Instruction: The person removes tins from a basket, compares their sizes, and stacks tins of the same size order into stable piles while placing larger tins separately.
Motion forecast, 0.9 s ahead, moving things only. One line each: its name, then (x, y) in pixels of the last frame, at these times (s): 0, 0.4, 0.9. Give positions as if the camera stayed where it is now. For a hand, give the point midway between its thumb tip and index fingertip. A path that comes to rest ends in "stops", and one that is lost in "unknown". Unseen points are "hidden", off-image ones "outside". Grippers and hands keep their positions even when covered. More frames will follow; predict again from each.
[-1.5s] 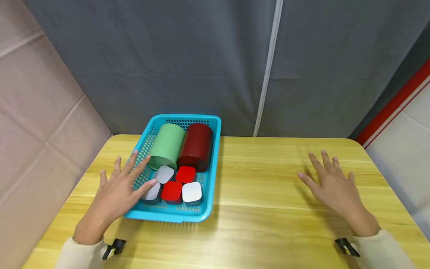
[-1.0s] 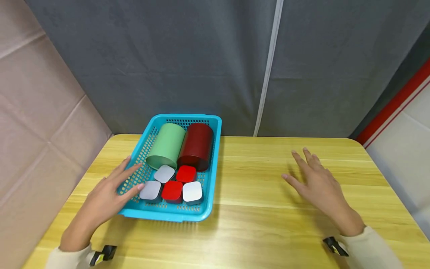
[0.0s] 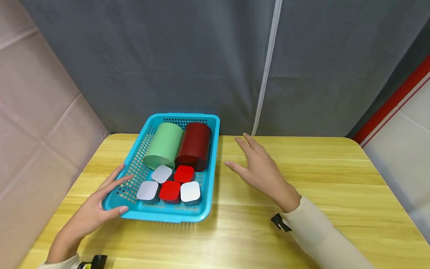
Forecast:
right hand: (231, 151) (205, 143) (185, 137)

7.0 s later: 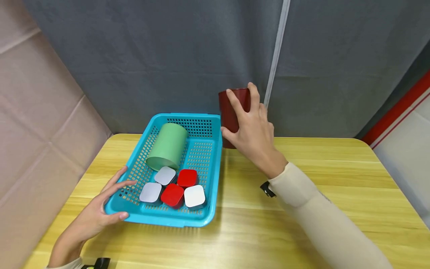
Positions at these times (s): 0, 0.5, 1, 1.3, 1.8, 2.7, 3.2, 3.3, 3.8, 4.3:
large dark red cylindrical tin: (237, 118) (254, 124) (257, 129) (255, 131) (252, 133) stops
right hand: (225, 109) (243, 116) (246, 122) (245, 123) (243, 124) (242, 130) (243, 132) stops

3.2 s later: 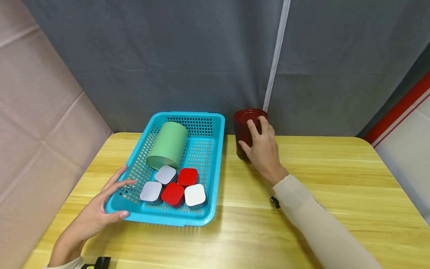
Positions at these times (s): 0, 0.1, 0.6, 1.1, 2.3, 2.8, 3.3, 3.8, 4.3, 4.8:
right hand: (244, 131) (244, 131) (244, 132) (245, 132) (245, 130) (243, 130) (236, 132) (215, 139) (186, 150) (176, 160)

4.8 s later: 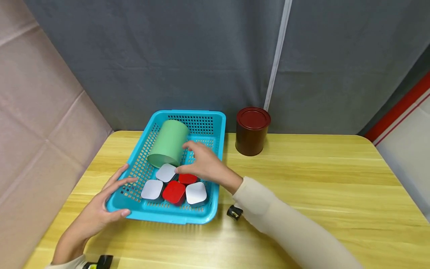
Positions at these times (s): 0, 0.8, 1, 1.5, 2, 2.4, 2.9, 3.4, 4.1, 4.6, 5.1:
small red square tin: (188, 178) (188, 178) (188, 178) (187, 175) (186, 175) (186, 175) (185, 173) (186, 169) (200, 162) (224, 162) (256, 159)
right hand: (177, 158) (179, 168) (179, 169) (181, 172) (183, 173) (184, 175) (183, 176) (182, 170) (195, 160) (220, 162) (254, 158)

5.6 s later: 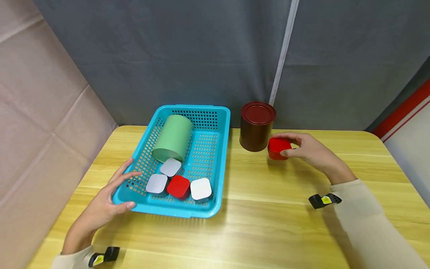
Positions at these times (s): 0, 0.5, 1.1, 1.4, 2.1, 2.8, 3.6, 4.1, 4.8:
right hand: (278, 145) (284, 140) (284, 139) (285, 138) (290, 136) (293, 138) (280, 146) (268, 148) (233, 155)

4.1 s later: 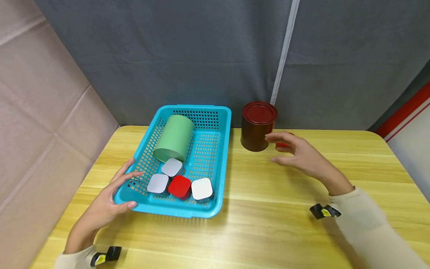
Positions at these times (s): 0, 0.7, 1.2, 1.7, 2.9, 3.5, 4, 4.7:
right hand: (269, 148) (233, 155) (204, 165) (186, 175) (173, 184) (173, 188) stops

